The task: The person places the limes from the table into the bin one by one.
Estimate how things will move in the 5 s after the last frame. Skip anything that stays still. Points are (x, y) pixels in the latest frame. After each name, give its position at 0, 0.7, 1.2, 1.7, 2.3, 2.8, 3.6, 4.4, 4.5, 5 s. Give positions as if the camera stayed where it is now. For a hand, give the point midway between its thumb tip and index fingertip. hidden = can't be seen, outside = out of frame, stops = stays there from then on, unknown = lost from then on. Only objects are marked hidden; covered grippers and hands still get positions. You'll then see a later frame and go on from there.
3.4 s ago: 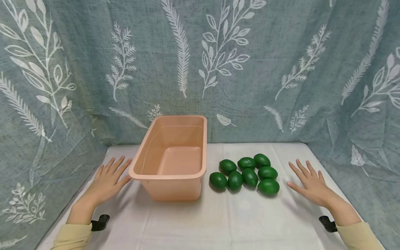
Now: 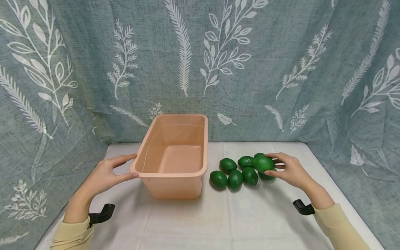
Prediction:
green lime: (263, 164) (249, 147) (232, 138) (210, 133) (186, 139) (180, 165) stops
right hand: (255, 163) (241, 147) (224, 137) (202, 134) (178, 132) (190, 134) (224, 144) (255, 159) (257, 161) (259, 168)

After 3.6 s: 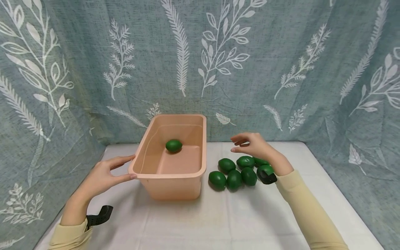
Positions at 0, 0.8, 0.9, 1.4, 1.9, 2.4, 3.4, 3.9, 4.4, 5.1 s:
green lime: (264, 171) (264, 171) (264, 171) (267, 172) (267, 173) (267, 174) (257, 155) (237, 141) (215, 132) (190, 129)
right hand: (222, 145) (253, 159) (256, 161) (258, 168) (258, 170) (259, 172) (249, 153) (230, 141) (208, 131) (183, 127)

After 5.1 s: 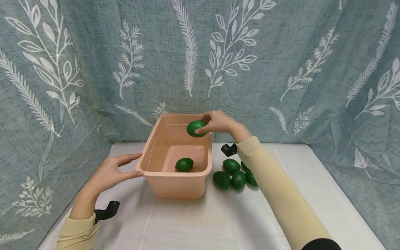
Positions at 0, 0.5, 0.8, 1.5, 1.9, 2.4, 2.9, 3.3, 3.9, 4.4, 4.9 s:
green lime: (197, 128) (185, 156) stops
green lime: (267, 162) (267, 162) (267, 162) (267, 162) (267, 162) (267, 162) (267, 162) (267, 162) (271, 162) (272, 159) (266, 152)
right hand: (189, 127) (181, 126) (197, 126) (228, 135) (241, 142) (257, 151) (257, 157) (255, 158) (259, 159) (260, 157) (254, 150)

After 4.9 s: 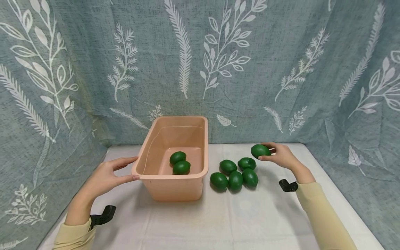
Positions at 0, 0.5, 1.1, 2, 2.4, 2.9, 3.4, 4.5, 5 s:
green lime: (261, 151) (250, 144) (230, 135) (189, 137) (196, 165) stops
right hand: (250, 150) (240, 142) (220, 134) (178, 137) (172, 136) (200, 137) (229, 149) (246, 169) (242, 172)

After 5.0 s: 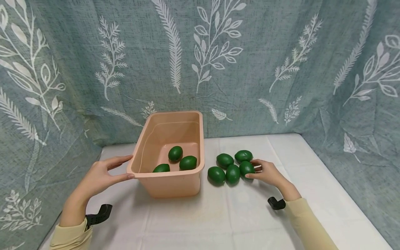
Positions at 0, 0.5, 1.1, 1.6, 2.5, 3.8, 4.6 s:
green lime: (247, 170) (247, 170) (249, 171) (252, 172) (248, 158) (213, 132) (176, 135)
right hand: (238, 166) (238, 166) (240, 167) (243, 168) (240, 156) (208, 131) (172, 132)

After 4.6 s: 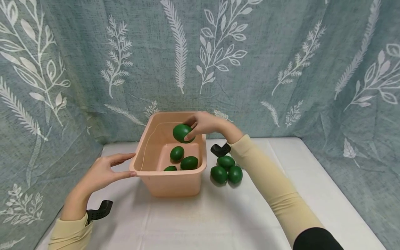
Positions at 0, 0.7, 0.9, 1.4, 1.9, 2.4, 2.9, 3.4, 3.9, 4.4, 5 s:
green lime: (183, 133) (167, 159) stops
green lime: (245, 159) (245, 159) (245, 159) (245, 159) (245, 159) (245, 159) (246, 160) (246, 159) (248, 158) (250, 155) (245, 143)
right hand: (176, 132) (178, 129) (187, 129) (209, 135) (228, 140) (238, 148) (237, 156) (236, 157) (239, 157) (240, 153) (236, 141)

